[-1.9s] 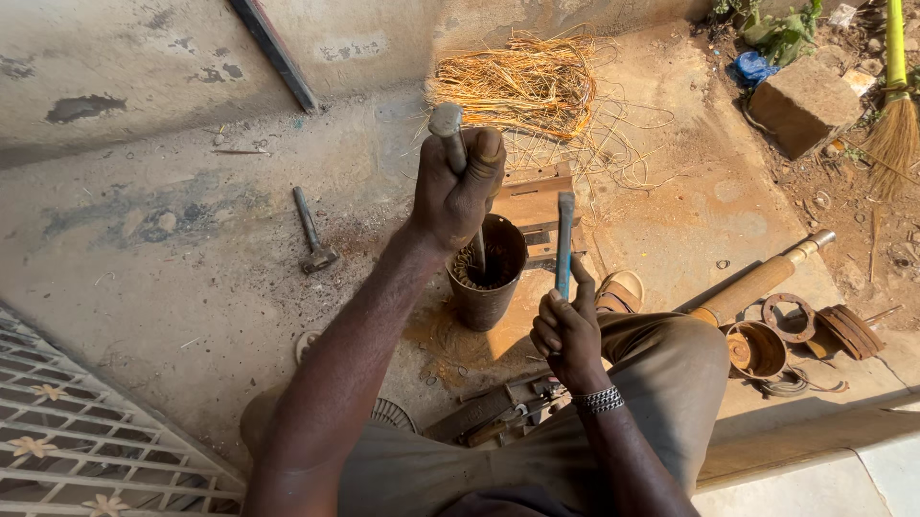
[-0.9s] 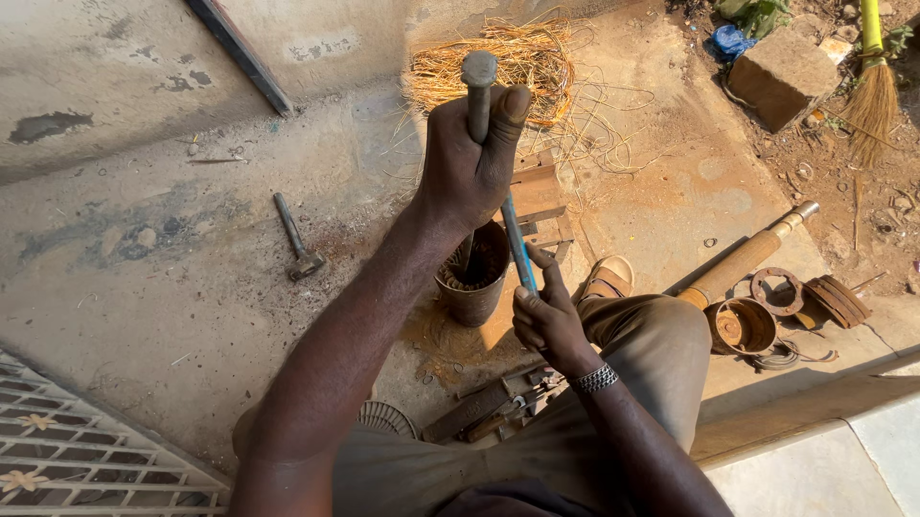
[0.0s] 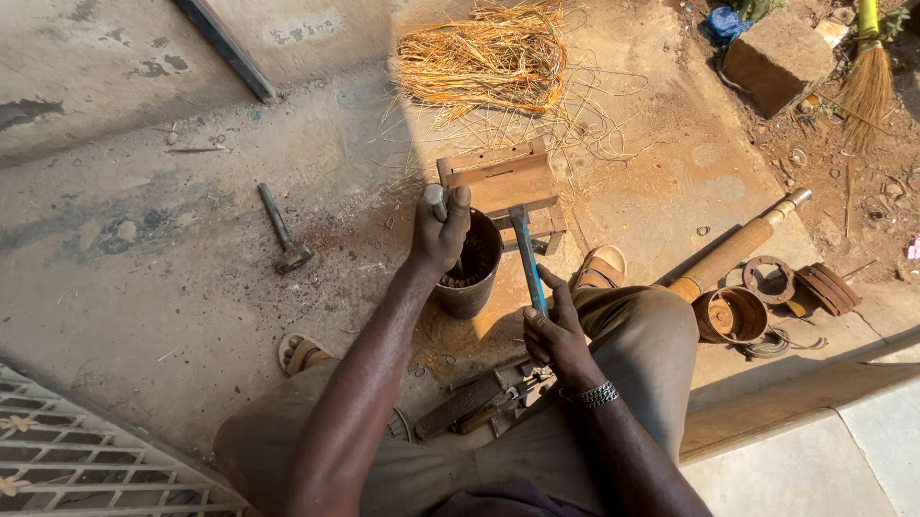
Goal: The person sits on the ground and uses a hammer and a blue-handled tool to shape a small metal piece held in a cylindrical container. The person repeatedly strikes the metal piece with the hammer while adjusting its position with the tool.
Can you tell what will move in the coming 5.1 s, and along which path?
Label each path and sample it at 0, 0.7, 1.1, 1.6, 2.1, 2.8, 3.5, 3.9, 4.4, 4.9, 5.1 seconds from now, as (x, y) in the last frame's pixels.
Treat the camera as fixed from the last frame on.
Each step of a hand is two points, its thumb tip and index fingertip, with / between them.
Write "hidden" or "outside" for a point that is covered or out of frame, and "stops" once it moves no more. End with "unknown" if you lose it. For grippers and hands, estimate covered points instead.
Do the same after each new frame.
long steel rod with flared head: (444, 227) (390, 174) (400, 174) (412, 184) (430, 192) (476, 189) (452, 193) (464, 194) (483, 170) (449, 218) (440, 218)
blue chisel: (529, 267) (523, 263) (511, 263) (510, 265) (508, 266) (489, 290) (516, 261) (537, 253) (563, 257) (560, 273) (551, 271)
left hand: (464, 189)/(458, 224) (395, 131)/(398, 182) (406, 134)/(405, 177) (432, 158)/(428, 198) (464, 170)/(452, 211) (523, 161)/(488, 191) (479, 147)/(466, 184) (487, 124)/(473, 167) (519, 141)/(496, 184) (473, 178)/(462, 209) (456, 176)/(453, 208)
right hand: (527, 309)/(536, 268) (517, 301)/(527, 264) (509, 301)/(519, 265) (506, 301)/(516, 265) (503, 302)/(513, 266) (483, 318)/(489, 274) (507, 305)/(519, 261) (523, 292)/(539, 253) (548, 289)/(566, 254) (549, 293)/(565, 267) (542, 291)/(556, 267)

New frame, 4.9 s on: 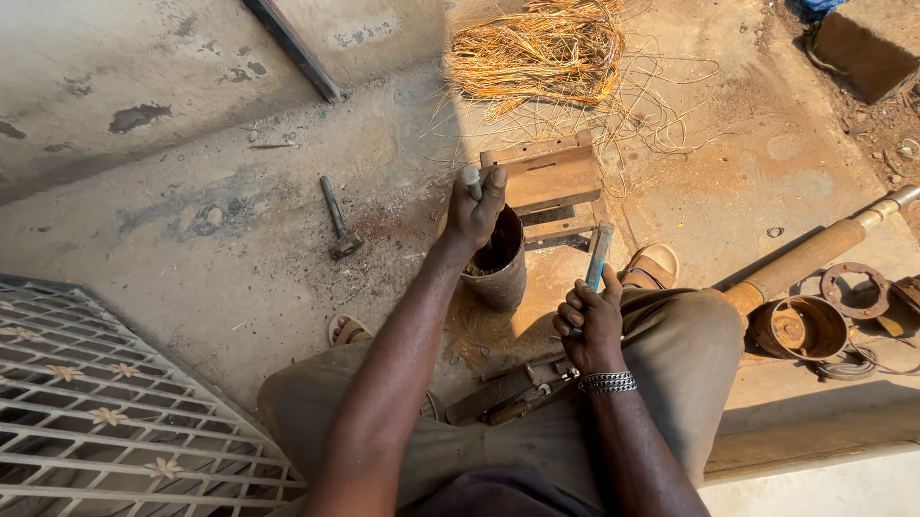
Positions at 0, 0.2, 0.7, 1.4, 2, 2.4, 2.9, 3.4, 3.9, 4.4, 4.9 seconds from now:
long steel rod with flared head: (477, 208) (469, 208) (455, 230) (407, 192) (388, 176) (414, 157) (432, 142) (456, 175) (471, 170) (487, 175) (482, 182)
blue chisel: (597, 269) (587, 267) (587, 266) (554, 265) (553, 261) (594, 247) (577, 238) (548, 235) (586, 231) (513, 267) (516, 266)
left hand: (502, 168)/(491, 200) (485, 166)/(483, 198) (469, 173)/(467, 207) (394, 141)/(402, 180) (390, 116)/(388, 167) (445, 90)/(437, 145) (476, 76)/(464, 132) (490, 115)/(475, 161) (512, 106)/(501, 149) (514, 122)/(500, 166) (516, 134)/(499, 174)
right hand: (582, 289)/(603, 263) (575, 286)/(594, 263) (569, 288)/(592, 265) (542, 292)/(561, 263) (540, 290)/(560, 262) (571, 276)/(599, 245) (549, 274)/(581, 238) (530, 284)/(551, 238) (556, 267)/(587, 228) (508, 300)/(520, 248) (509, 298)/(516, 249)

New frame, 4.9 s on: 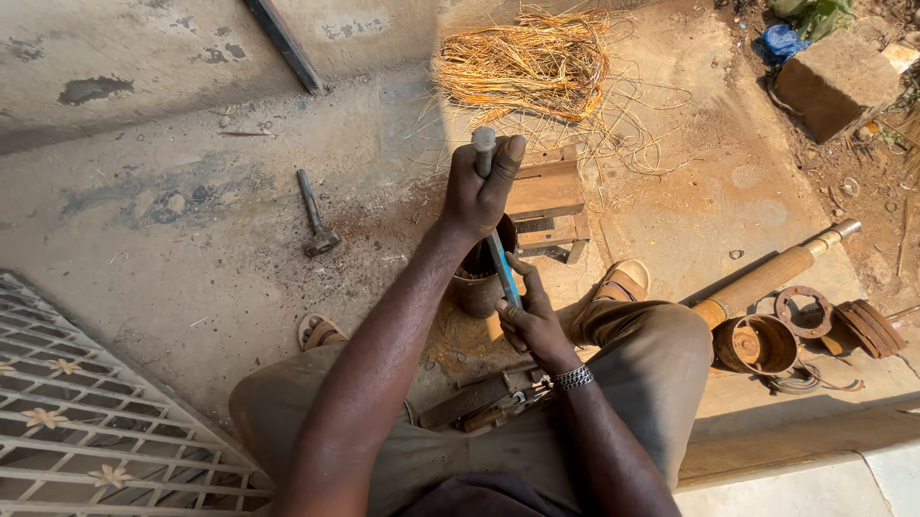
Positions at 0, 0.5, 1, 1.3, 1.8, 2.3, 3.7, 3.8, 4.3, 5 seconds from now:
long steel rod with flared head: (483, 190) (471, 193) (451, 202) (468, 208) (478, 200) (490, 199) (476, 255) (467, 273) (474, 286) (468, 259)
blue chisel: (505, 274) (508, 263) (533, 253) (541, 247) (552, 253) (554, 257) (555, 274) (553, 255) (495, 236) (565, 206)
left hand: (522, 145)/(500, 183) (501, 146)/(487, 181) (471, 142)/(462, 181) (495, 150)/(483, 187) (505, 162)/(489, 197) (520, 165)/(503, 198) (503, 236)/(482, 256) (497, 251)/(480, 271) (497, 257)/(482, 276) (502, 244)/(481, 260)
right hand: (496, 306)/(505, 258) (504, 302)/(512, 256) (530, 287)/(540, 243) (540, 283)/(547, 242) (547, 282)/(559, 246) (550, 284)/(560, 251) (542, 291)/(561, 264) (523, 285)/(544, 245) (513, 297)/(509, 287) (519, 251)/(530, 229)

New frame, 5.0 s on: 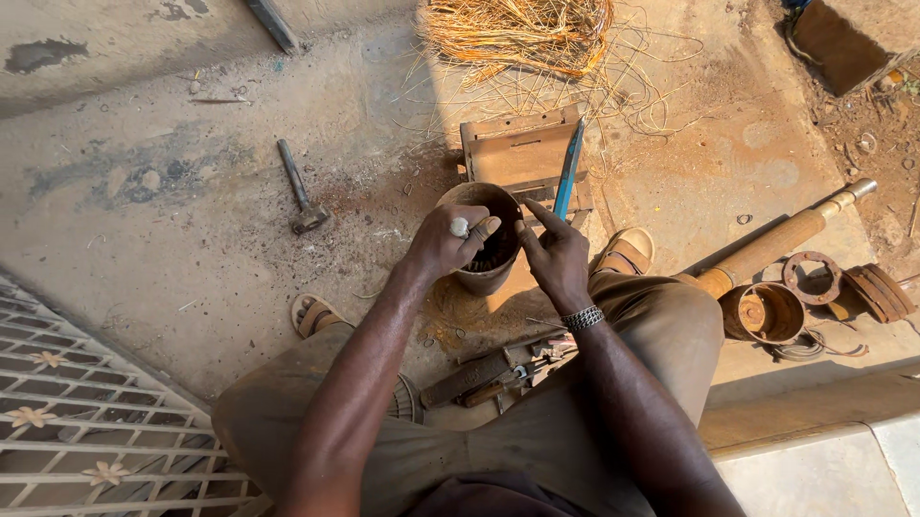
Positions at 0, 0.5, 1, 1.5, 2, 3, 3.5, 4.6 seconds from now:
long steel rod with flared head: (464, 237) (471, 225) (437, 190) (415, 183) (449, 172) (473, 139) (417, 146) (425, 143)
blue chisel: (568, 175) (548, 182) (546, 186) (542, 182) (548, 194) (565, 230) (561, 233) (551, 241)
left hand: (500, 220)/(477, 237) (491, 193)/(481, 218) (421, 142)/(428, 181) (387, 112)/(393, 160) (484, 95)/(460, 152) (564, 50)/(510, 116) (444, 34)/(430, 105) (439, 19)/(432, 91)
right hand: (519, 227)/(529, 201) (519, 227)/(518, 206) (515, 228)/(512, 206) (514, 221)/(509, 201) (532, 222)/(563, 194) (544, 273)/(569, 227) (544, 275)/(570, 228) (530, 277)/(559, 238)

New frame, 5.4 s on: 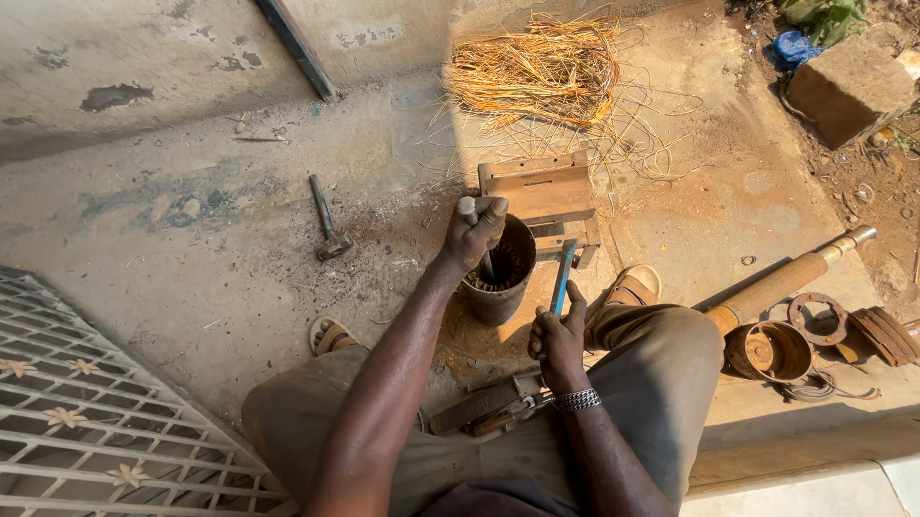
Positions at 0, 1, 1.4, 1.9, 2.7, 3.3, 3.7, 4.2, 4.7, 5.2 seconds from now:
long steel rod with flared head: (479, 240) (485, 188) (489, 196) (484, 194) (489, 201) (512, 198) (489, 207) (467, 200) (529, 208) (488, 204)
blue chisel: (561, 284) (553, 282) (551, 282) (552, 282) (574, 276) (579, 269) (569, 281) (565, 281) (586, 284) (613, 277)
left hand: (502, 198)/(489, 228) (523, 116)/(502, 169) (530, 133)/(508, 185) (526, 126)/(503, 179) (537, 139)/(510, 184) (563, 143)/(528, 181) (531, 138)/(509, 181) (486, 128)/(482, 173) (573, 154)/(537, 190) (516, 141)/(499, 182)
right hand: (542, 311)/(567, 283) (536, 311)/(560, 281) (534, 310)/(557, 282) (534, 311)/(558, 283) (555, 303)/(583, 272) (554, 300)/(588, 266) (538, 307)/(576, 275) (545, 311)/(571, 272) (564, 308)/(597, 278) (577, 298)/(619, 278)

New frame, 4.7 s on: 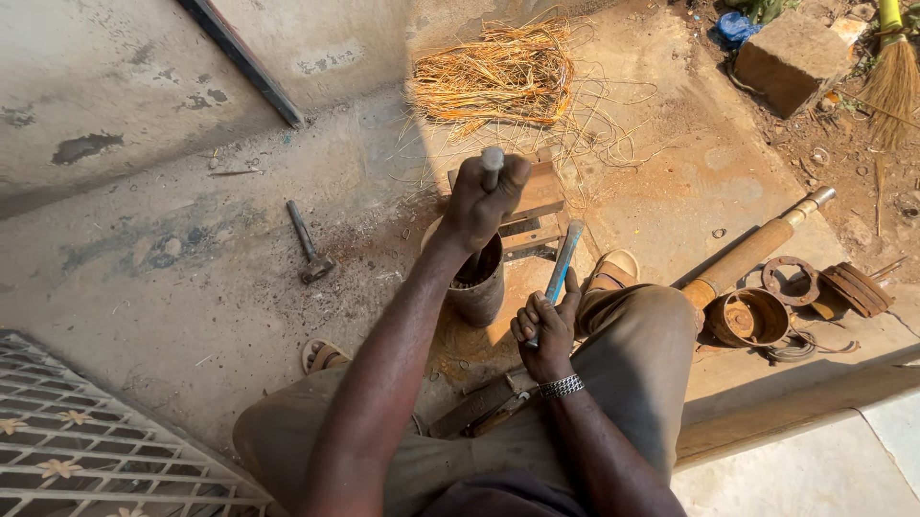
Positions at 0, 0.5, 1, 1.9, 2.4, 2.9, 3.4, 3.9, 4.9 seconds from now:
long steel rod with flared head: (484, 204) (444, 205) (440, 200) (464, 165) (461, 190) (464, 240) (459, 265) (440, 256) (461, 262)
blue chisel: (558, 273) (581, 263) (524, 222) outside (444, 156) (510, 153) (492, 207) (485, 208) (509, 225)
rusty cylindrical motor housing: (473, 276) (473, 276) (473, 276) (473, 276) (473, 276) (473, 276) (465, 263) (456, 255) (465, 255)
left hand: (516, 148)/(490, 186) (462, 142)/(453, 182) (455, 132)/(449, 175) (488, 129)/(471, 169) (489, 143)/(480, 177) (491, 222)/(482, 236) (476, 246)/(466, 260) (465, 241)/(451, 253) (486, 258)/(468, 265)
right hand: (539, 298)/(568, 266) (550, 287)/(588, 263) (523, 271)/(530, 231) (480, 84)/outside (506, 161)/(448, 126) (527, 190)/(520, 147) (493, 242)/(497, 224) (488, 247)/(500, 240) (504, 269)/(514, 256)

